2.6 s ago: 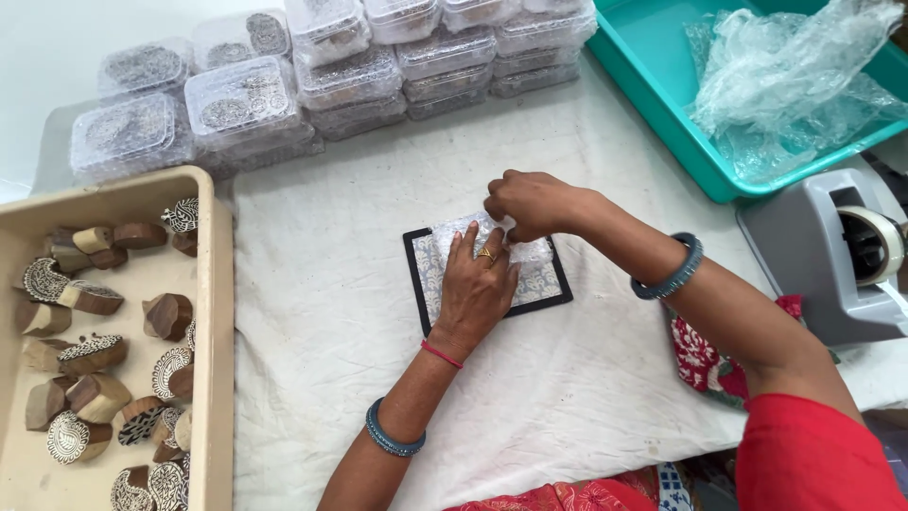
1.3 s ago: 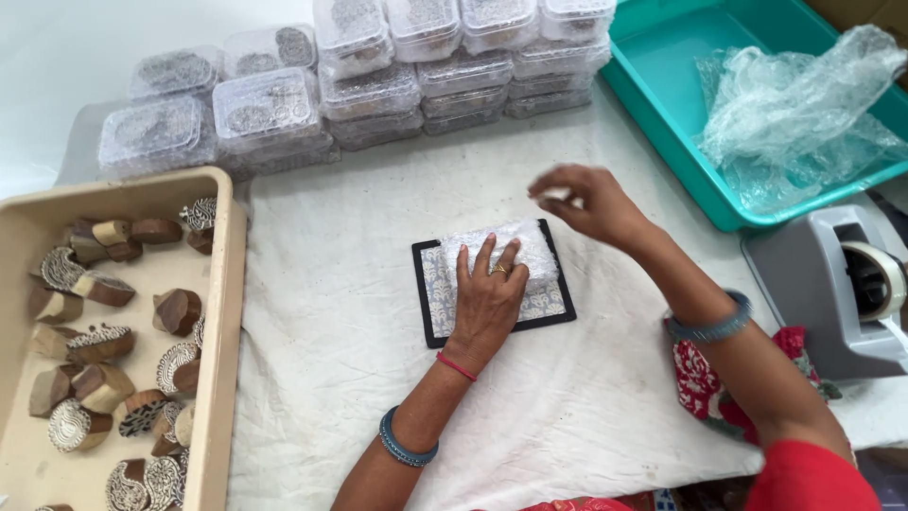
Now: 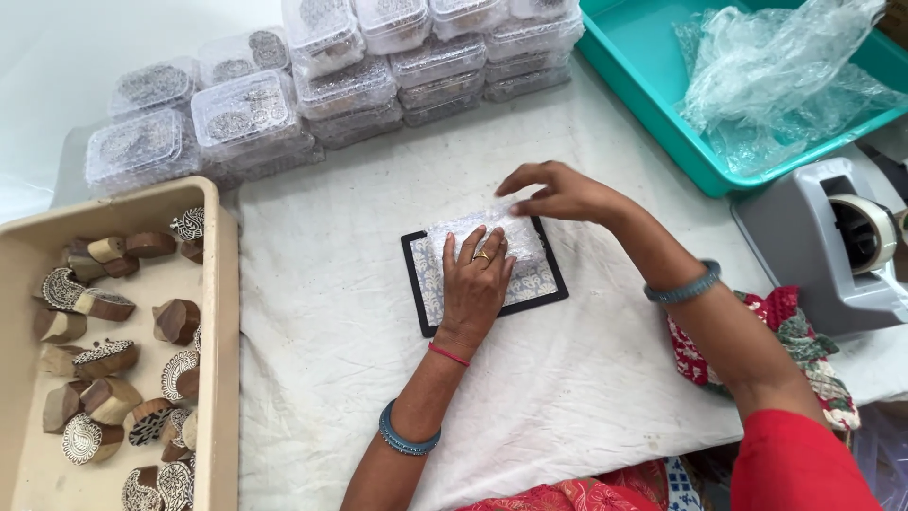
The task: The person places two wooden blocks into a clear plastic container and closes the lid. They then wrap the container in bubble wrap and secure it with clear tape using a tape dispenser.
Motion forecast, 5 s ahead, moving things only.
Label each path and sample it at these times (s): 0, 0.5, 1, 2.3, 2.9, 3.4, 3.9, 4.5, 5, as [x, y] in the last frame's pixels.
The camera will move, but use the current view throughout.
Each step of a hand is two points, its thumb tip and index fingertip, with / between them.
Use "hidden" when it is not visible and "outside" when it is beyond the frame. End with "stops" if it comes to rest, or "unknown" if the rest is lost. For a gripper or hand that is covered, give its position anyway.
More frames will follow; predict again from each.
strip of clear tape: hidden hidden hidden outside outside outside [703, 284] [471, 227] [480, 231]
right hand: [514, 225]/[503, 211] [522, 246]/[509, 216] [529, 259]/[510, 229] outside outside outside [854, 305]/[862, 301] [461, 223]/[482, 219] [477, 231]/[498, 220]

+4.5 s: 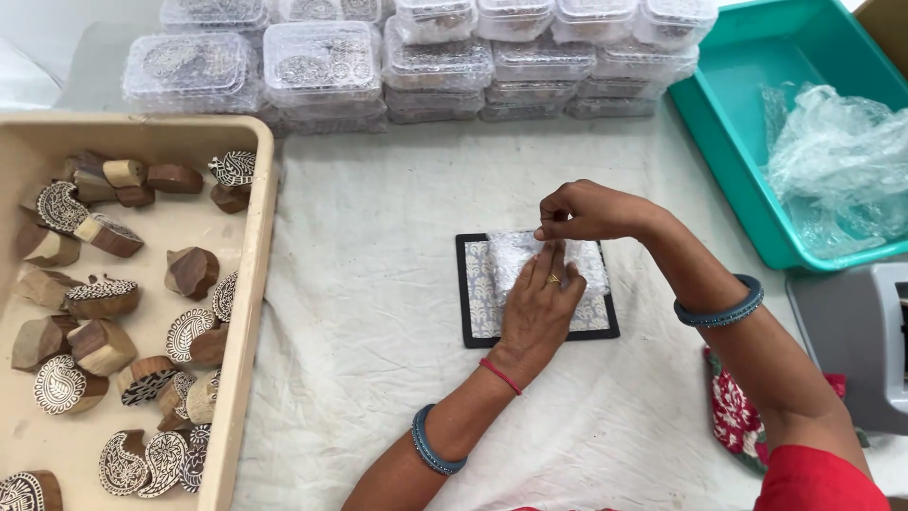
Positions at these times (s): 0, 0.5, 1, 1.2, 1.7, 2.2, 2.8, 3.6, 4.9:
left hand: [564, 285]/[569, 267] [562, 289]/[571, 269] [562, 289]/[570, 272] [560, 288]/[568, 278] [560, 288]/[568, 273] [562, 282]/[569, 270] [570, 290]/[568, 254] [546, 279]/[528, 260] [549, 275]/[533, 261]
right hand: [536, 234]/[555, 234] [542, 243]/[565, 237] [554, 243]/[568, 234] [553, 246]/[575, 235] [561, 243]/[576, 234] [562, 245]/[592, 221] [580, 289]/[572, 257] [577, 291]/[569, 265] [557, 312]/[562, 268]

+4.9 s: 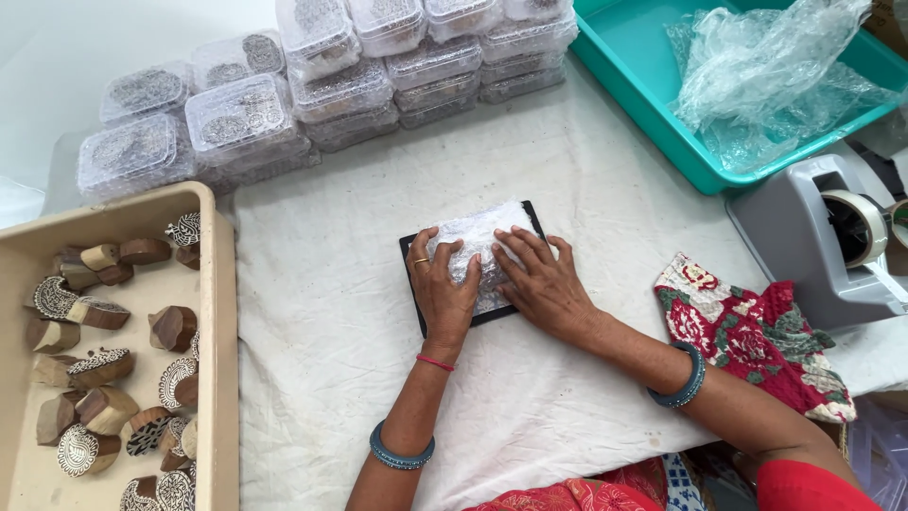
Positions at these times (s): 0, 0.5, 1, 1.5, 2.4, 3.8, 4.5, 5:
strip of clear tape: hidden hidden [907, 287] outside outside [482, 255] stops
left hand: [480, 258]/[463, 249] [469, 268]/[452, 256] [480, 267]/[463, 253] [478, 268]/[462, 258] [477, 266]/[460, 255] [477, 263]/[456, 251] [515, 272]/[460, 248] [495, 260]/[456, 250]
right hand: [501, 291]/[494, 249] [778, 285]/[779, 284] outside outside outside [486, 253]/[501, 248] stops

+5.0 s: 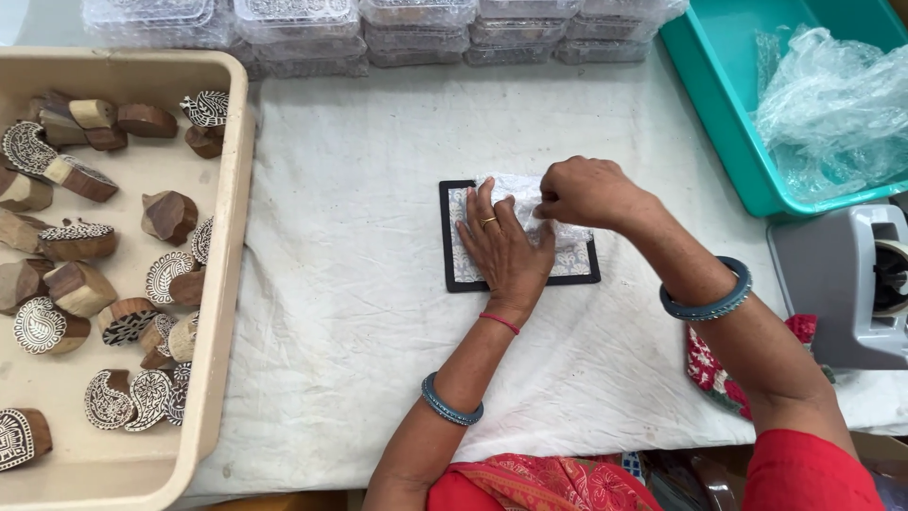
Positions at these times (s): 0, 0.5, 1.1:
right hand: [541, 218]/[557, 209] [555, 214]/[563, 209] [560, 217]/[577, 210]

